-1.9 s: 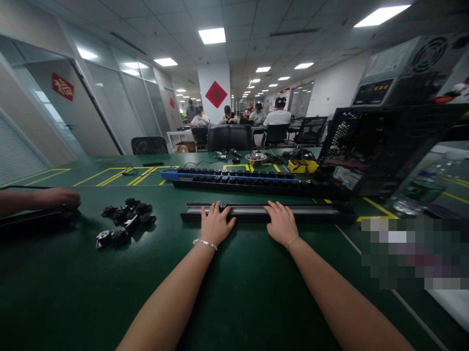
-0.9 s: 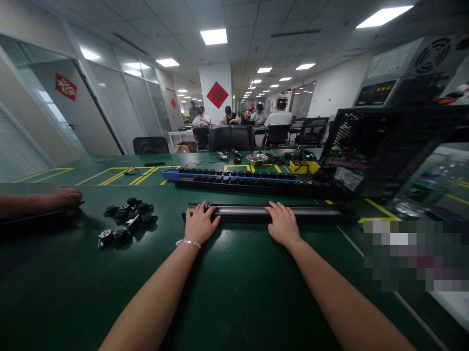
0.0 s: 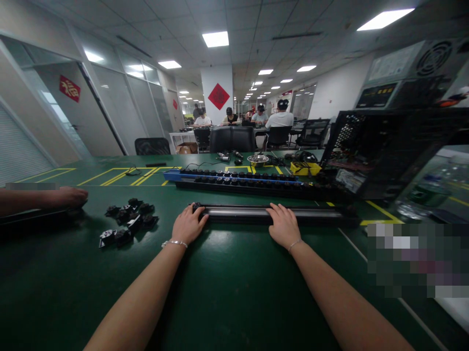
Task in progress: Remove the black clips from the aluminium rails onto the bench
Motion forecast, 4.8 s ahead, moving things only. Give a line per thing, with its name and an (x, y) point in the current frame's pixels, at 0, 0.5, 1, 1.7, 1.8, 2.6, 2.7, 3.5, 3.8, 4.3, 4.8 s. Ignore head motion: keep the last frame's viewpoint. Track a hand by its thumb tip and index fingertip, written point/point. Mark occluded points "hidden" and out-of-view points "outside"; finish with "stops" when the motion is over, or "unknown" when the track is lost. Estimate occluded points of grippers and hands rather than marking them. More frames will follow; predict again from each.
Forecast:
black clip: (196, 207) (188, 206) (182, 207) (164, 217) stops
black clip: hidden hidden hidden hidden hidden (339, 206) (338, 206) (324, 206) (315, 207) (304, 208) (293, 209)
left hand: (207, 215)/(204, 208) (197, 213)/(196, 208) (190, 213)/(188, 208) (189, 212)/(185, 207) (204, 212)/(200, 205) (221, 219)/(220, 212) stops
right hand: (274, 224)/(266, 210) (274, 224)/(266, 210) (274, 224)/(266, 210) (274, 224)/(266, 210) (273, 222)/(266, 210) (327, 212)/(343, 203) (327, 211)/(342, 203) (321, 211)/(327, 204) (315, 212)/(316, 204) (308, 212)/(304, 204) (300, 211)/(294, 204)

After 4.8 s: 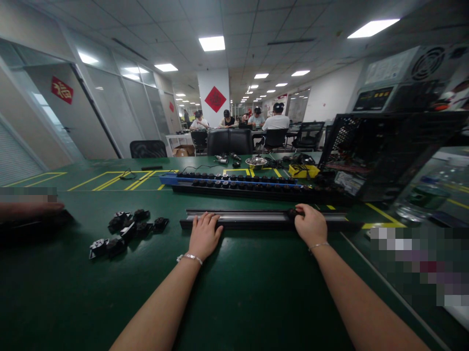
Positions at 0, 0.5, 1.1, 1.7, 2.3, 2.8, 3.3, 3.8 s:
black clip: (294, 214) (287, 214) (277, 214) (272, 215) (265, 215) (258, 215) (253, 215) (250, 215)
left hand: (221, 226)/(220, 216) (221, 226)/(220, 216) (221, 226)/(220, 216) (221, 226)/(220, 216) (221, 226)/(220, 216) (221, 227)/(220, 215) (242, 239)/(248, 223) (258, 238)/(259, 215)
right hand: (301, 216)/(295, 208) (295, 217)/(289, 209) (286, 219)/(278, 211) (281, 221)/(272, 211) (276, 223)/(266, 211) (271, 227)/(260, 212) (268, 230)/(256, 212) (267, 236)/(252, 215)

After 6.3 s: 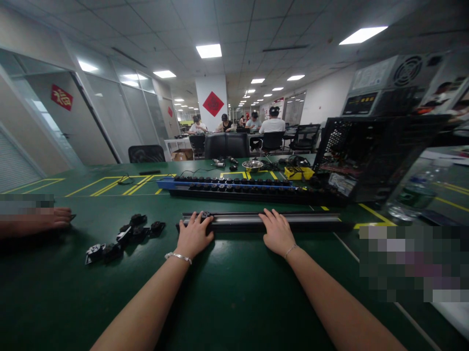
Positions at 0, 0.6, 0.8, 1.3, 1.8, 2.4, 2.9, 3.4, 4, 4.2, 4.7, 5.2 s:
aluminium rail: (260, 223) (260, 223) (260, 223) (260, 223) (259, 222) (266, 202) (271, 194) (267, 193) (259, 189) (258, 193) (256, 200) (261, 199)
long aluminium rail with black clips: (256, 195) (256, 195) (256, 195) (256, 195) (256, 195) (256, 195) (260, 203) (252, 204) (268, 215) (268, 215) (266, 216) (273, 217)
black clip: (205, 215) (190, 216) (185, 216) (172, 219) (163, 227) hidden hidden hidden hidden hidden hidden hidden
left hand: (212, 232)/(212, 218) (196, 231)/(197, 218) (191, 231)/(191, 218) (179, 231)/(178, 219) (174, 232)/(168, 227) (189, 200)/(187, 192) (189, 192)/(183, 195) (184, 200)/(182, 209) (184, 210)/(182, 219) (187, 212)/(184, 220) (192, 227)/(184, 219) (202, 226)/(193, 218)
right hand: (269, 233)/(260, 215) (269, 233)/(259, 215) (265, 231)/(259, 215) (260, 228)/(259, 217) (262, 228)/(260, 223) (273, 209)/(271, 208) (276, 199)/(274, 198) (274, 196)/(273, 194) (257, 190)/(255, 189) (256, 194)/(253, 193) (258, 202)/(254, 199) (265, 197)/(261, 198)

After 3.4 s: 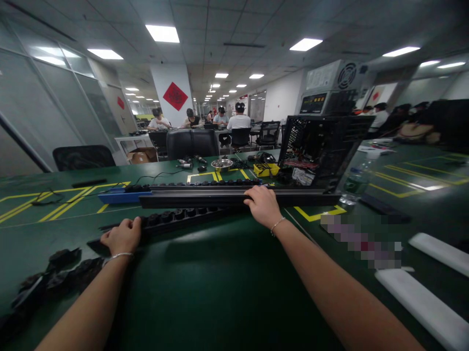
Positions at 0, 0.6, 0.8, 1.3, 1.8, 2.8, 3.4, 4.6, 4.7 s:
aluminium rail: (238, 199) (230, 193) (229, 198) (229, 204) stops
long aluminium rail with black clips: (224, 212) (241, 223) (240, 223) (239, 223) (247, 223) (256, 220) stops
small bunch of black clips: hidden (161, 234) (161, 234) (161, 234) (161, 234) (161, 234) (158, 238) (149, 240) (149, 240)
left hand: (139, 218)/(137, 229) (139, 232)/(137, 244) (143, 234)/(140, 245) (153, 251)/(140, 242) (165, 248)/(153, 239) (176, 246)/(171, 235) (187, 250)/(182, 226) (174, 251)/(169, 233) (173, 251)/(168, 233)
right hand: (246, 200)/(245, 198) (228, 195)/(226, 193) (228, 199)/(225, 197) (230, 206)/(226, 203) (237, 201)/(233, 202) (228, 232)/(222, 217) (229, 235)/(219, 223) unknown

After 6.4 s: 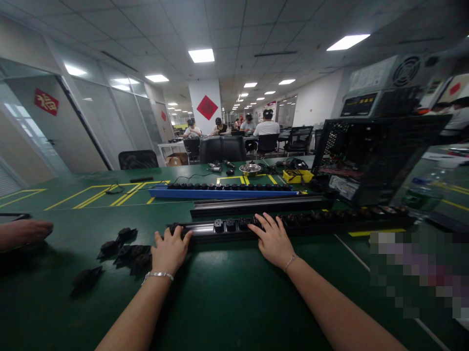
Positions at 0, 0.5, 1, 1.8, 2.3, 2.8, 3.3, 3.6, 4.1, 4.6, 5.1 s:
small bunch of black clips: (175, 229) (168, 230) (164, 230) (161, 230) (157, 231) (153, 233) (135, 236) (128, 237) hidden hidden hidden
black clip: (218, 225) (218, 225) (218, 225) (218, 225) (218, 225) (218, 225) (218, 225) (218, 225) (219, 223) (208, 224) (201, 225)
left hand: (189, 233)/(181, 228) (181, 231)/(175, 228) (174, 230)/(170, 227) (171, 230)/(169, 228) unknown

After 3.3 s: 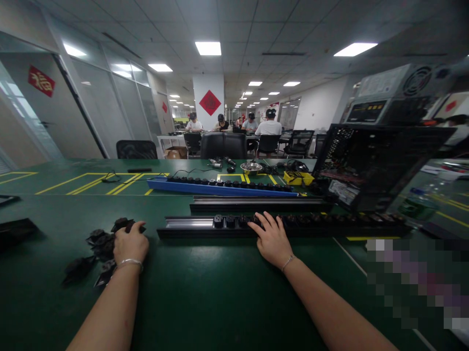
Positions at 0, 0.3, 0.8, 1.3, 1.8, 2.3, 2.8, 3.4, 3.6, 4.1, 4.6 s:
black clip: (218, 221) (218, 221) (219, 220) (208, 220) (201, 220) (190, 220) (177, 220) (168, 220) (165, 220) (157, 220) (145, 223)
left hand: (141, 230)/(145, 223) (143, 230)/(145, 224) (222, 222)/(218, 214) (211, 221)/(206, 213) (204, 221)/(198, 213) (193, 220)/(187, 214) (179, 219)/(173, 214) (171, 219)/(164, 213) (168, 219)/(161, 214) (161, 219)/(153, 214) (150, 221)/(143, 218)

